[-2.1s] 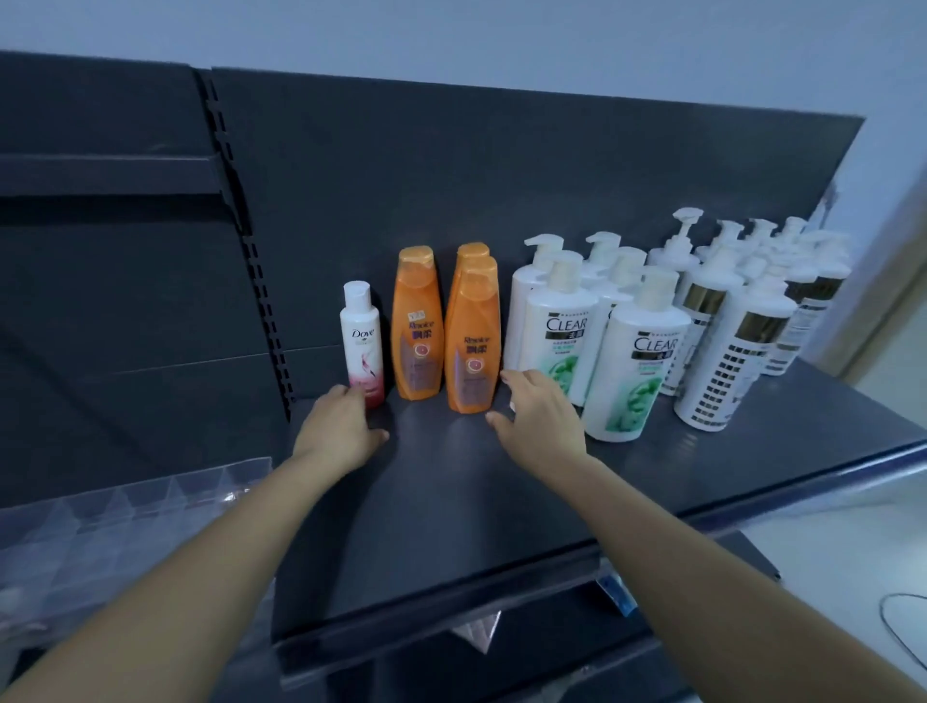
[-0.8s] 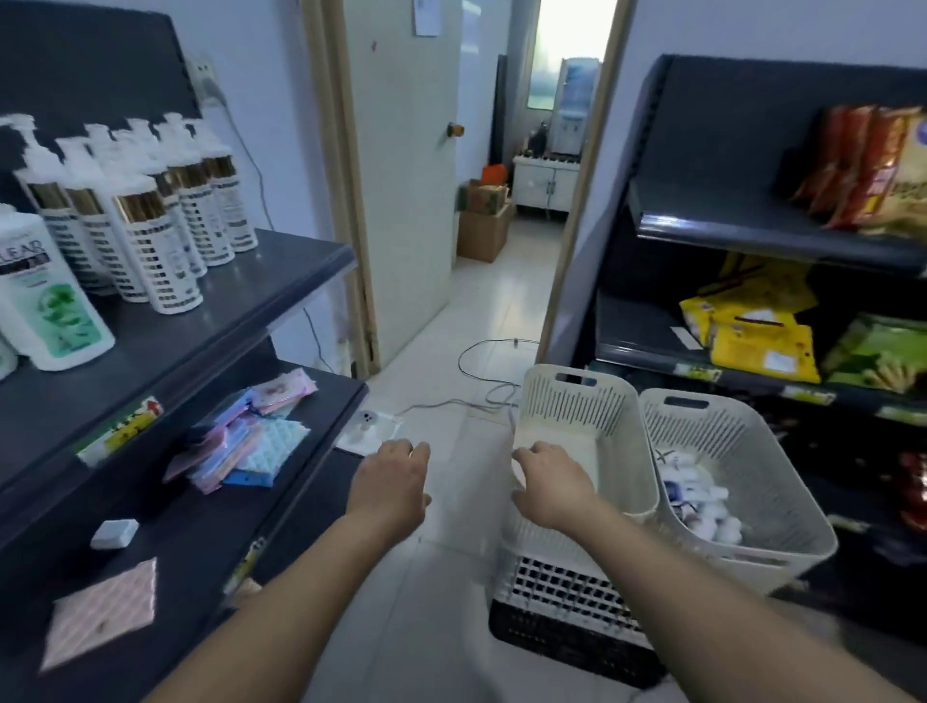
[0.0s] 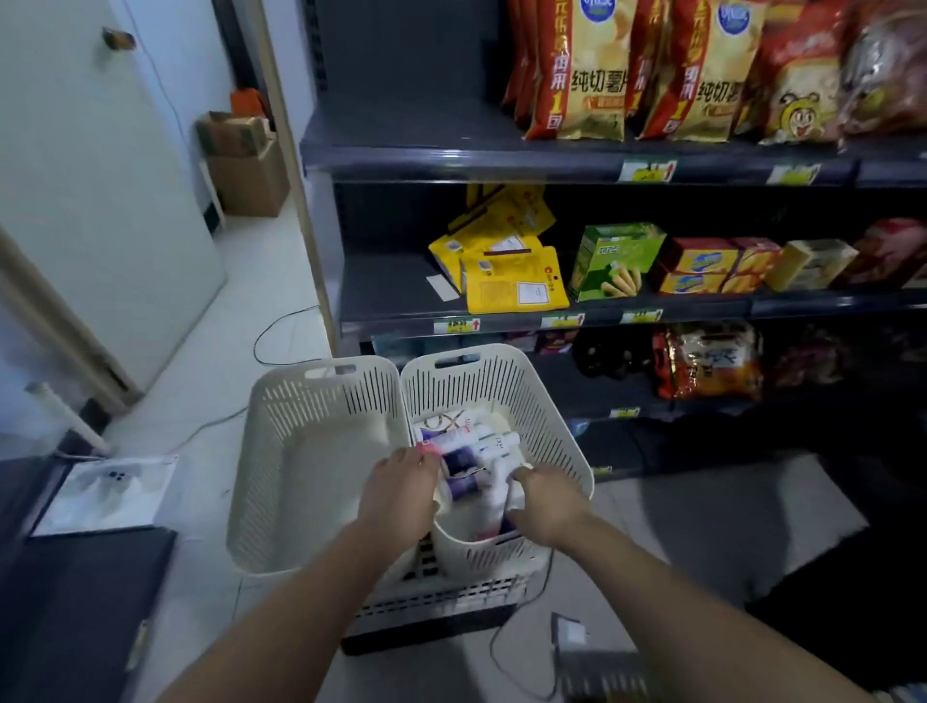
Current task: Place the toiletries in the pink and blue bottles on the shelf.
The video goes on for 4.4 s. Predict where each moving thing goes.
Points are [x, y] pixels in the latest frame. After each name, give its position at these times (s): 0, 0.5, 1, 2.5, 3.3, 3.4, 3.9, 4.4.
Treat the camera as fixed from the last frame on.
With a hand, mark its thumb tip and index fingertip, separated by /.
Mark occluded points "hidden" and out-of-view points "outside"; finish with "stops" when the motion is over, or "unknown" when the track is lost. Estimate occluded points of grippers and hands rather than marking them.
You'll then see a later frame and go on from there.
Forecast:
pink and white Dove bottle: [452, 438] [452, 438] [460, 430] [477, 421] [306, 527] [241, 577] outside hidden
pink and white Dove bottle: [490, 510] [490, 510] [491, 504] [514, 469] [392, 487] [344, 515] outside hidden
left hand: [434, 497]/[438, 454] [472, 452]/[469, 432] [458, 459]/[450, 442] [484, 406]/[489, 426] [296, 488]/[309, 492] [235, 533]/[253, 537] outside unknown
right hand: [510, 509]/[514, 478] [516, 484]/[529, 469] [487, 491]/[507, 488] [524, 410]/[511, 442] [345, 454]/[349, 459] [301, 479]/[310, 476] outside unknown

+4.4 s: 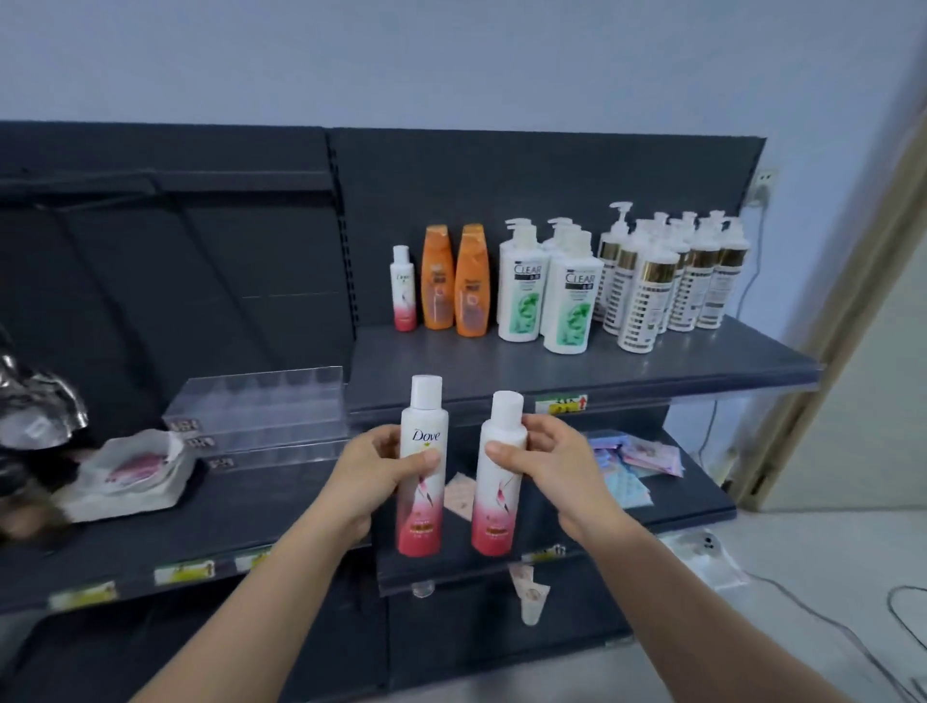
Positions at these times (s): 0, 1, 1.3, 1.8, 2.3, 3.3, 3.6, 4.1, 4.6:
pink and white Dove bottle: [422, 470] [371, 303] [367, 289] [370, 283] [370, 278] [372, 285] [372, 285] [372, 285] hidden
pink and white Dove bottle: [498, 475] [413, 306] [403, 297] [396, 290] [395, 288] [397, 294] [397, 294] [397, 294] hidden
left hand: [436, 460]/[428, 441] [378, 308]/[365, 295] [375, 298]/[364, 283] [377, 295]/[371, 281] [378, 290]/[372, 275] [405, 347]/[393, 328] [464, 366]/[456, 335] [581, 468]/[586, 438] [830, 635]/[833, 595]
right hand: [487, 451]/[505, 424] [404, 301]/[414, 282] [397, 296]/[406, 276] [393, 290]/[404, 272] [392, 299]/[403, 283] [451, 358]/[461, 337] [517, 390]/[528, 366] [643, 508]/[668, 489] outside

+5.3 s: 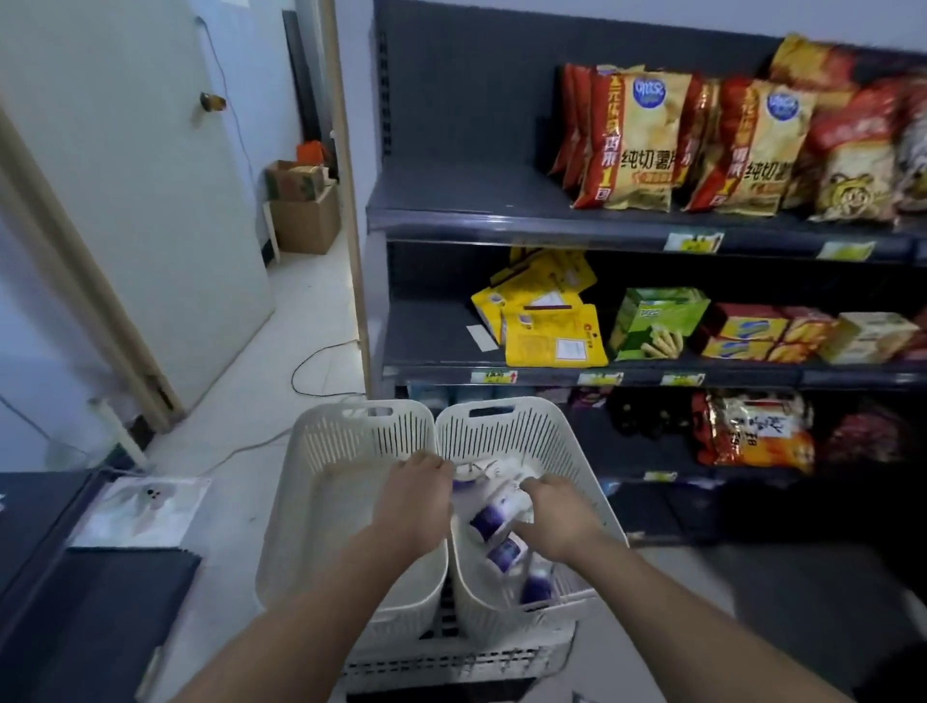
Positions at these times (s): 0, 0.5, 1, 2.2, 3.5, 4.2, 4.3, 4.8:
white and purple Lux bottle: [510, 548] [510, 548] [526, 541] [389, 474] hidden hidden hidden hidden
blue and white Dove bottle: [537, 574] [537, 574] [542, 574] [435, 450] hidden hidden hidden hidden
left hand: [451, 486]/[448, 466] [508, 503]/[508, 494] [521, 545]/[517, 538] [393, 452]/[391, 459] unknown
right hand: [515, 522]/[521, 488] [551, 527]/[561, 513] [541, 557]/[546, 567] [413, 448]/[424, 427] unknown

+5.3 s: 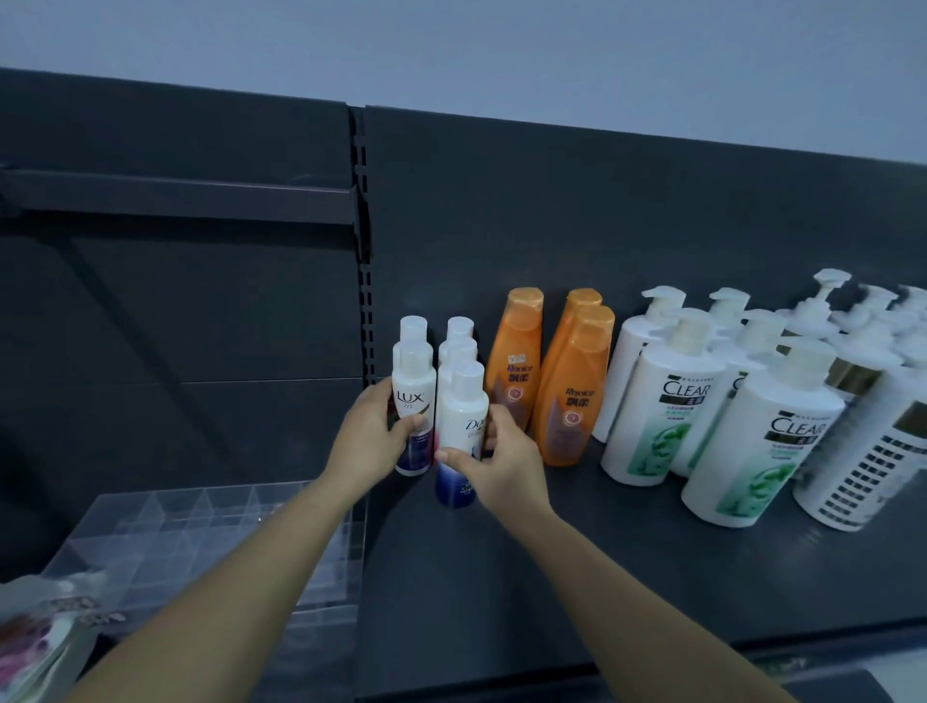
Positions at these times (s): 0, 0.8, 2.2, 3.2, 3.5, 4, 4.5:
white and purple Lux bottle: [413, 412] [405, 380] stops
blue and white Dove bottle: [461, 436] [449, 391] stops
left hand: [422, 416]/[417, 386] [559, 472]/[542, 401] unknown
right hand: [437, 453]/[464, 421] [639, 564]/[663, 505] unknown

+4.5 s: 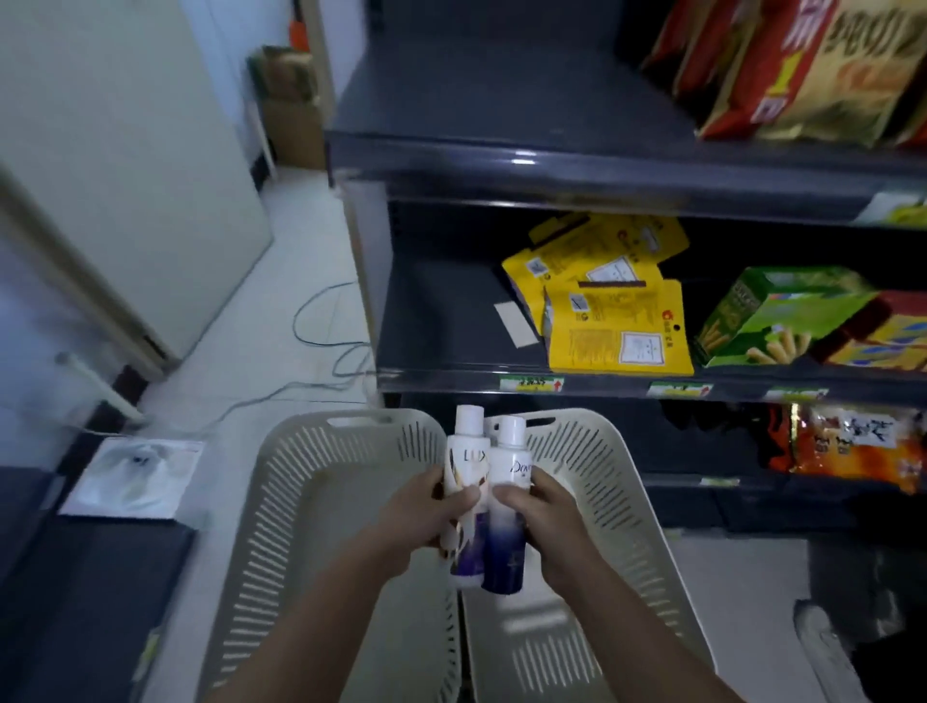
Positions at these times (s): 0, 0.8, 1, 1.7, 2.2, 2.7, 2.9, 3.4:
white and purple Lux bottle: [466, 497] outside outside hidden hidden hidden hidden hidden
blue and white Dove bottle: [507, 506] outside hidden hidden hidden hidden hidden hidden
left hand: [478, 490]/[482, 485] outside unknown
right hand: [496, 497]/[492, 478] outside unknown

